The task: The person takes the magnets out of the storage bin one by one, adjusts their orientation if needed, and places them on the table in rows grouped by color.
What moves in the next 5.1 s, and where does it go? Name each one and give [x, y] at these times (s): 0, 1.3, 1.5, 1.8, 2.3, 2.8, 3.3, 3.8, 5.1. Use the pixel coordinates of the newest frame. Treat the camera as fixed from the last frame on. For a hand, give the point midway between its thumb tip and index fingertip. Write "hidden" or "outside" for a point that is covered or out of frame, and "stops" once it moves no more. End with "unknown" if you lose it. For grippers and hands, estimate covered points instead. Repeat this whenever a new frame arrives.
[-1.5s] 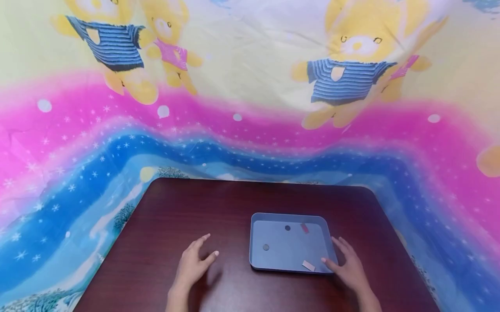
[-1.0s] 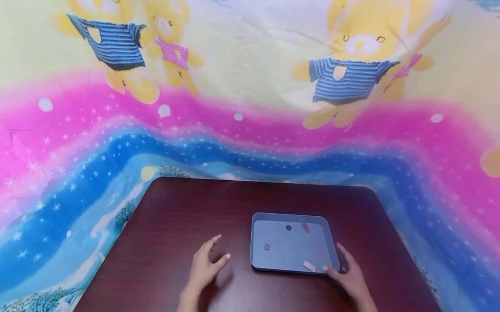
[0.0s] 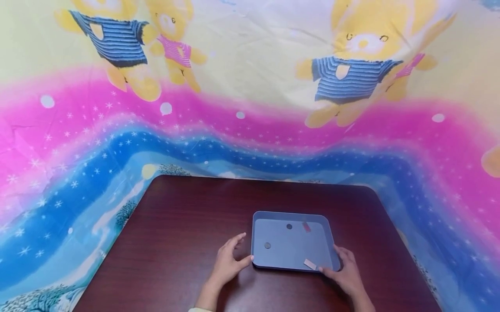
round silver magnet: [267, 245] [267, 245] [267, 245] [267, 245] [267, 245] [270, 245] [272, 245] [274, 245] [277, 240]
left hand: [252, 247] [270, 242] [273, 242] [275, 243] [277, 246] [273, 248] [272, 245] [277, 245] [281, 243]

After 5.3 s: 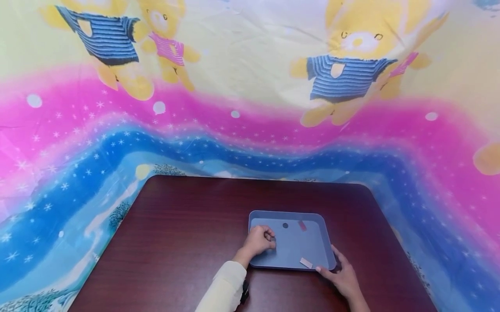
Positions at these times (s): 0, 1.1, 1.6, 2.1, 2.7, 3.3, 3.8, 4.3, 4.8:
round silver magnet: [273, 240] [266, 240] [259, 235] [251, 232] [242, 224] [236, 223] stops
left hand: [276, 242] [271, 242] [263, 236] [255, 232] [245, 225] [239, 223] stops

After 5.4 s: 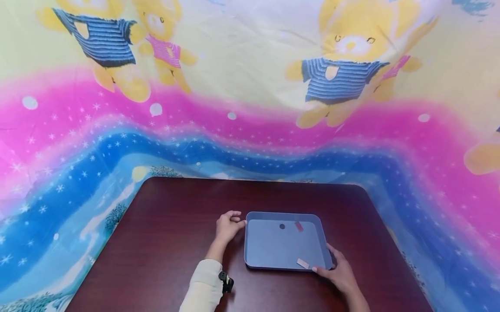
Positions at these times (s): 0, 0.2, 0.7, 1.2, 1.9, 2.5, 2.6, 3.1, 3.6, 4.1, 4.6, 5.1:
round silver magnet: [282, 226] [282, 226] [282, 226] [282, 226] [282, 226] [282, 226] [282, 226] [283, 227] [285, 232] [285, 237] [285, 239] [280, 235]
left hand: [246, 218] [251, 220] [262, 223] [267, 225] [277, 227] [282, 228] [282, 228] [286, 232] [289, 236] [288, 241] [287, 243] [283, 238]

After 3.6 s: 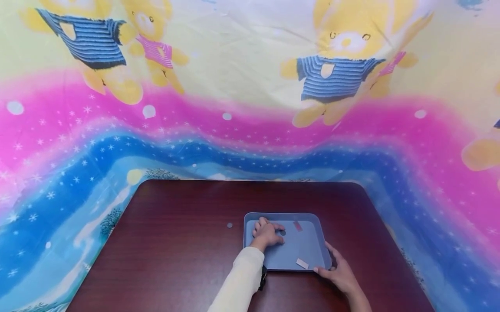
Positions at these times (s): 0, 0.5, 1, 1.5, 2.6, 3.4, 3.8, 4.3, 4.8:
round silver magnet: [283, 232] [283, 238] [283, 240] [278, 236] [274, 233] [264, 238] [249, 239] [233, 236] [220, 231]
left hand: [287, 237] [286, 242] [286, 243] [281, 239] [279, 235] [268, 239] [253, 239] [236, 237] [222, 232]

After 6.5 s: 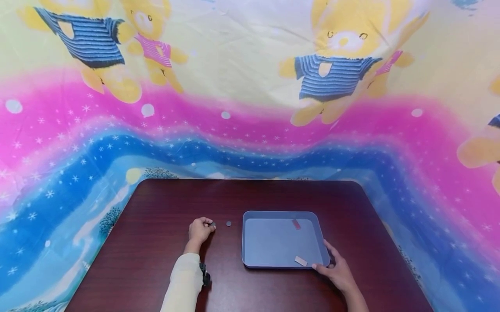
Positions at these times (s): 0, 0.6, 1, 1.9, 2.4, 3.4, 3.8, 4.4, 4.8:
left hand: [215, 225] [213, 224] [213, 223] [245, 224] [271, 232] [305, 257] [304, 261] [301, 261] [299, 257]

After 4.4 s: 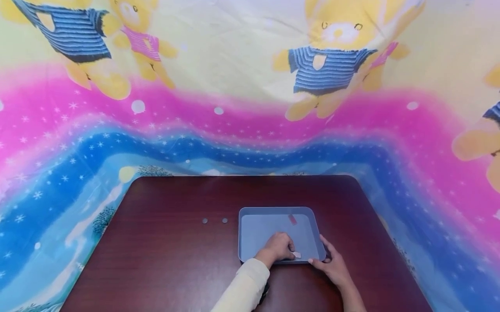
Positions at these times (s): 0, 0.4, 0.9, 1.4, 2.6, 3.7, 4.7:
rectangular silver magnet: [295, 254] [293, 250] [293, 250] [291, 249] [285, 250] [241, 248] [223, 249]
left hand: [297, 257] [296, 252] [294, 253] [294, 252] [290, 253] [244, 250] [225, 251]

